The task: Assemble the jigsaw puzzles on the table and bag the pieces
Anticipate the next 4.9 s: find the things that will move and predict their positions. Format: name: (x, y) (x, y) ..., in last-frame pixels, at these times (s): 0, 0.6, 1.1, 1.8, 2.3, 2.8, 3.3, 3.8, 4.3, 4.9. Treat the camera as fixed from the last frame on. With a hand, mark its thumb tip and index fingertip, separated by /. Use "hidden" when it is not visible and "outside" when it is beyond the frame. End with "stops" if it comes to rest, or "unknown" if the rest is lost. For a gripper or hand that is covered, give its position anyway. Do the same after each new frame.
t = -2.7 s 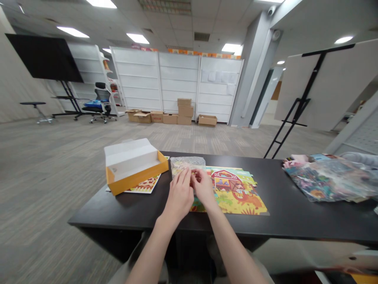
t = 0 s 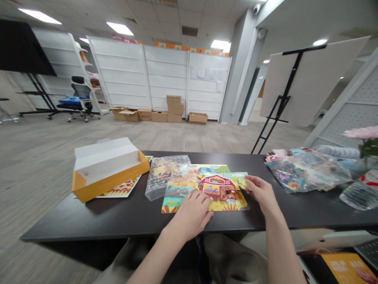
green and yellow puzzle corner section: (240, 180) (244, 180) (243, 180) (204, 176) (204, 185) (199, 180) (193, 182) (194, 185) hidden hidden
pale green puzzle section: (229, 177) (229, 177) (229, 177) hidden hidden hidden (232, 180) (231, 177) (202, 186) (199, 184)
left hand: (212, 212)/(213, 204) (213, 212)/(213, 204) (213, 212)/(213, 204) (199, 179)/(197, 176) (200, 185)/(199, 181) (197, 186)/(198, 181) (191, 192)/(196, 186) (191, 189)/(194, 181) (199, 189)/(198, 182) (176, 191)/(176, 195)
right hand: (245, 181)/(245, 179) (248, 179)/(253, 178) (247, 177)/(249, 177) (216, 178)/(216, 177) (207, 180)/(211, 175) (207, 182)/(206, 174) (229, 180)/(234, 180) (234, 174)/(236, 175) (207, 183)/(210, 183) (207, 181)/(205, 183)

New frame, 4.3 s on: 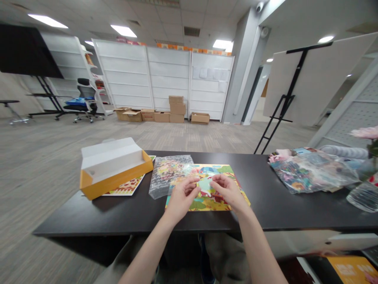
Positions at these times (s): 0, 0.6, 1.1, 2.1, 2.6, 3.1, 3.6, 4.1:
clear plastic bag of puzzle pieces: (168, 174) (168, 174) (170, 166) (170, 173) stops
pale green puzzle section: (204, 185) (202, 183) (180, 183) hidden hidden hidden hidden hidden
left hand: (201, 188)/(200, 181) (179, 190)/(179, 194) (169, 181)/(174, 169) (187, 186)/(190, 183) (215, 203)/(214, 198) (213, 204)/(213, 197) (208, 201)/(207, 180) (209, 191)/(206, 183)
right hand: (209, 182)/(212, 182) (209, 180)/(208, 182) (181, 193)/(180, 180) (223, 183)/(223, 183) (229, 189)/(230, 187) (220, 190)/(224, 184) (217, 183)/(223, 183) (220, 180)/(221, 178)

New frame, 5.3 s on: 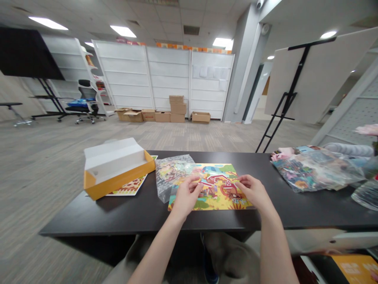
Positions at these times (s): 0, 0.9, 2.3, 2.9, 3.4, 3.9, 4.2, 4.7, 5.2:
clear plastic bag of puzzle pieces: (172, 174) (172, 174) (172, 174) (173, 165) (171, 164) (172, 171) stops
brown and yellow puzzle section: (236, 193) (239, 196) (210, 187) (185, 189) (175, 173) hidden hidden hidden hidden
red barn roof puzzle section: (226, 184) (226, 184) (226, 184) (226, 184) (226, 184) (226, 184) (212, 181) (220, 186) (222, 186)
left hand: (206, 183)/(201, 179) (208, 184)/(200, 176) (204, 186)/(196, 179) (171, 183)/(174, 170) (173, 184)/(175, 167) (193, 191)/(199, 185) (213, 203)/(213, 196) (212, 203)/(210, 198) (211, 203)/(210, 195)
right hand: (234, 182)/(238, 183) (236, 197)/(238, 189) (215, 181)/(215, 179) (190, 185)/(191, 187) (170, 170)/(167, 172) (217, 171)/(216, 171) (214, 180)/(216, 173) (221, 180)/(222, 179) (222, 179)/(224, 178)

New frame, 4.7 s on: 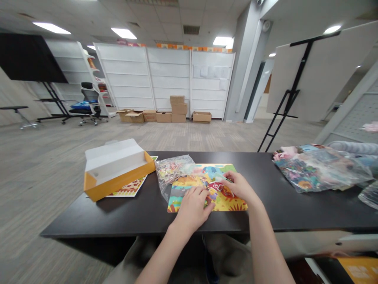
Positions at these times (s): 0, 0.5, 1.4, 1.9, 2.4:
red barn roof puzzle section: (220, 188) (220, 187) (216, 190) (215, 190) (209, 184)
left hand: (212, 204)/(210, 199) (212, 204)/(210, 196) (203, 202)/(208, 197) (204, 200)/(206, 188) (209, 189)/(203, 181)
right hand: (222, 181)/(223, 180) (222, 179)/(225, 178) (218, 185)/(219, 186) (217, 183)/(222, 183) (212, 184)/(215, 182)

